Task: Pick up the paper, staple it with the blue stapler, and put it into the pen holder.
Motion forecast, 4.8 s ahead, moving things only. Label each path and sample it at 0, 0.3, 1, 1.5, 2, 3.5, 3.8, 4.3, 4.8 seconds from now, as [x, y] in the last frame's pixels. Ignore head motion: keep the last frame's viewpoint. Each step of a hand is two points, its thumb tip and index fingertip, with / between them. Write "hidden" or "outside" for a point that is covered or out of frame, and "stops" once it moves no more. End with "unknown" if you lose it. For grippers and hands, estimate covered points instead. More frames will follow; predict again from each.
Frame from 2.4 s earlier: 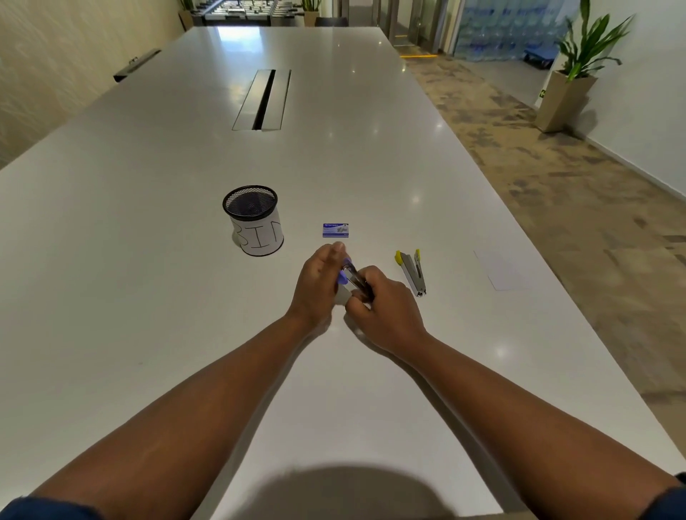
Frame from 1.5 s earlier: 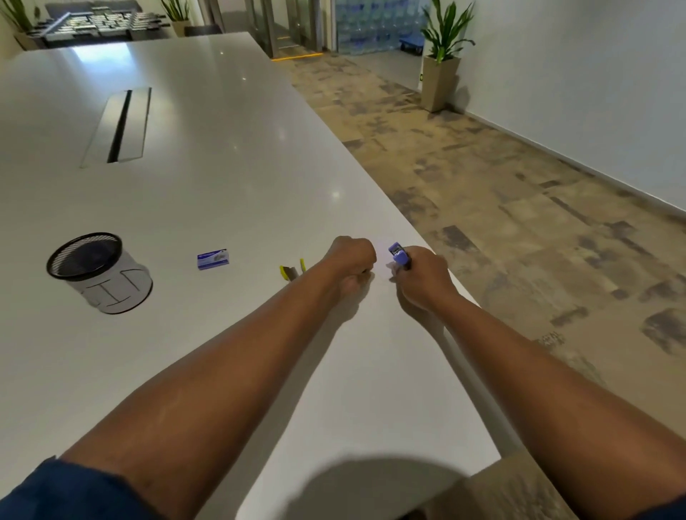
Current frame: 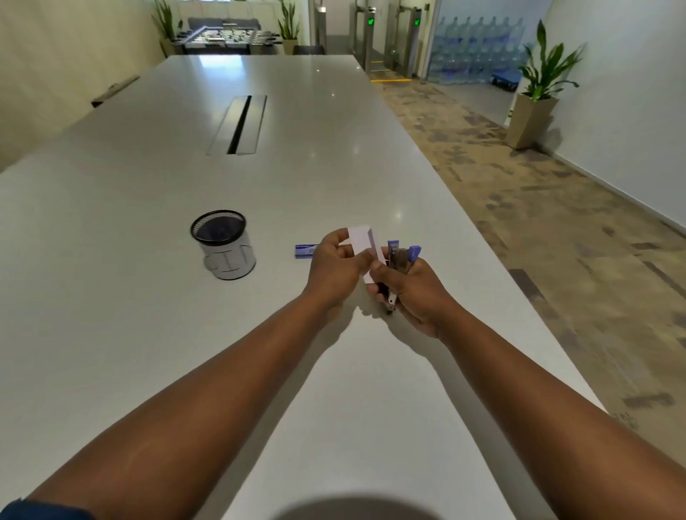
blue stapler: [399, 268] [357, 261] [355, 263] [349, 264] [335, 269] [351, 272] [350, 271] [352, 273] [363, 269]
small white paper: [364, 248] [320, 260] [308, 282] [303, 275] [303, 295] [310, 302] [310, 302] [310, 300] [310, 286]
left hand: [369, 254]/[354, 235] [319, 265]/[319, 250] [284, 274]/[304, 268] [296, 271]/[289, 261] [301, 275]/[312, 270] [306, 283]/[306, 280] [304, 277]/[304, 282] [302, 277]/[307, 289] [301, 270]/[282, 300]
right hand: [372, 261]/[363, 262] [336, 264]/[348, 281] [332, 274]/[323, 269] [322, 264]/[321, 267] [318, 282]/[323, 290] [328, 285]/[332, 289] [328, 286]/[333, 290] [328, 284]/[341, 278] [332, 276]/[344, 275]

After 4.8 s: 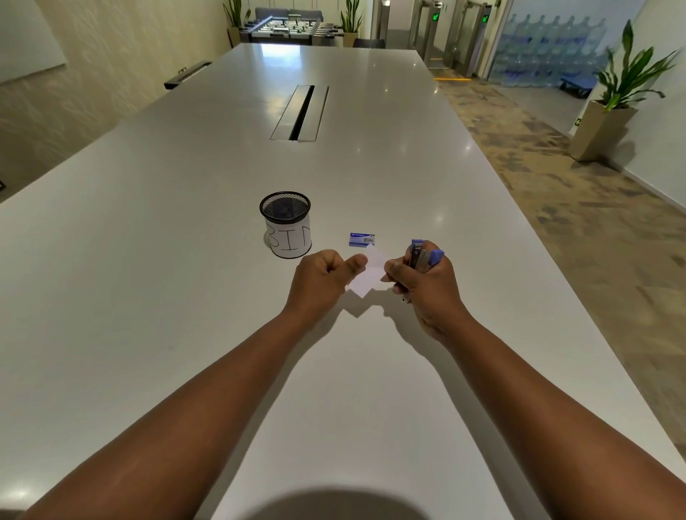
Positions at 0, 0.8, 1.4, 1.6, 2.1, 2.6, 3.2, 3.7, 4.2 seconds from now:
blue stapler: [422, 263] [426, 264] [389, 290] [384, 290] [383, 287] [376, 292] [374, 292] [381, 275] [379, 287]
small white paper: [368, 272] [372, 268] [361, 242] [366, 248] [376, 255] [371, 262] [367, 261] [352, 250] [352, 243]
left hand: [362, 255]/[340, 283] [362, 268]/[352, 260] [352, 254]/[349, 237] [350, 253]/[349, 237] [360, 258]/[361, 246] [359, 265]/[356, 256] [355, 265]/[353, 256] [337, 252]/[334, 245] [338, 245]/[338, 236]
right hand: [391, 266]/[403, 266] [395, 264]/[406, 267] [374, 268]/[368, 267] [369, 266]/[370, 261] [373, 264]/[368, 255] [364, 267]/[363, 261] [361, 268]/[362, 264] [375, 269]/[394, 273] [384, 256]/[394, 251]

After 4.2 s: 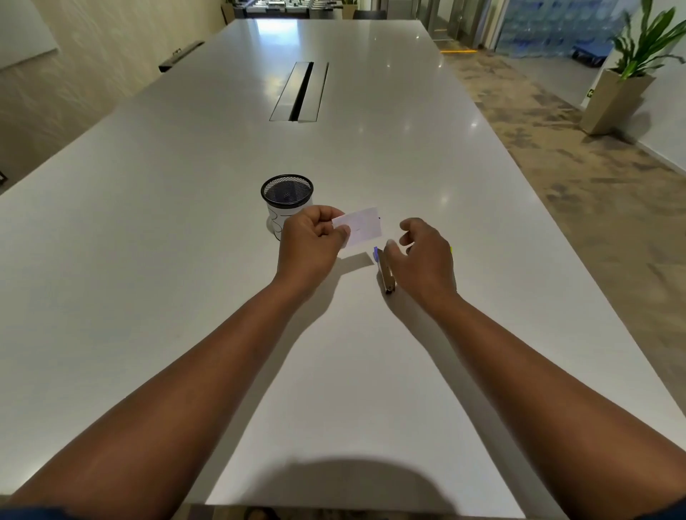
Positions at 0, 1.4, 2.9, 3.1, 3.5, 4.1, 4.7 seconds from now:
small white paper: [358, 227] [382, 239] stops
left hand: [343, 229]/[343, 220] [378, 240]/[369, 230] [384, 241]/[374, 232] [382, 230]/[373, 229] [383, 240]/[374, 233] [380, 243]/[372, 230] [377, 240]/[370, 233]
right hand: [391, 240]/[401, 234] [401, 240]/[398, 231] [405, 245]/[400, 234] stops

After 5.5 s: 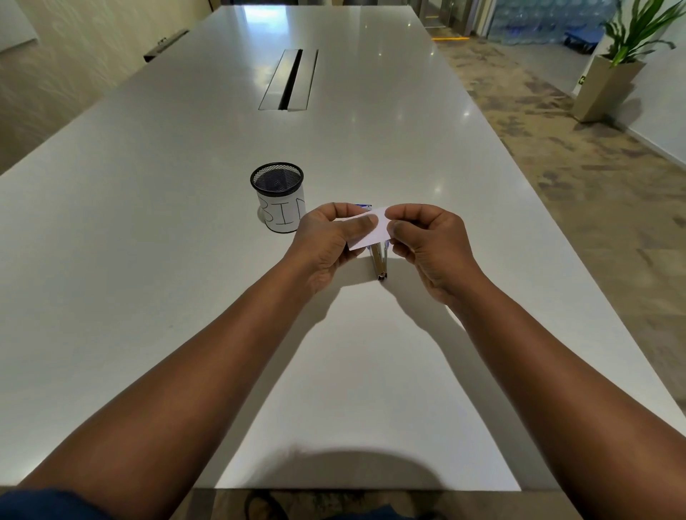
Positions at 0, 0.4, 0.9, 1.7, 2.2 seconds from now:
small white paper: [372, 228] [372, 228] [370, 222] [368, 222] [353, 191]
left hand: [374, 226]/[364, 216] [369, 218]/[361, 214] [375, 241]/[366, 212] [361, 238]/[351, 220] [328, 243]/[336, 244]
right hand: [392, 228]/[388, 217] [391, 229]/[387, 218] [395, 227]/[391, 215] [392, 225]/[393, 212] [381, 191]/[371, 178]

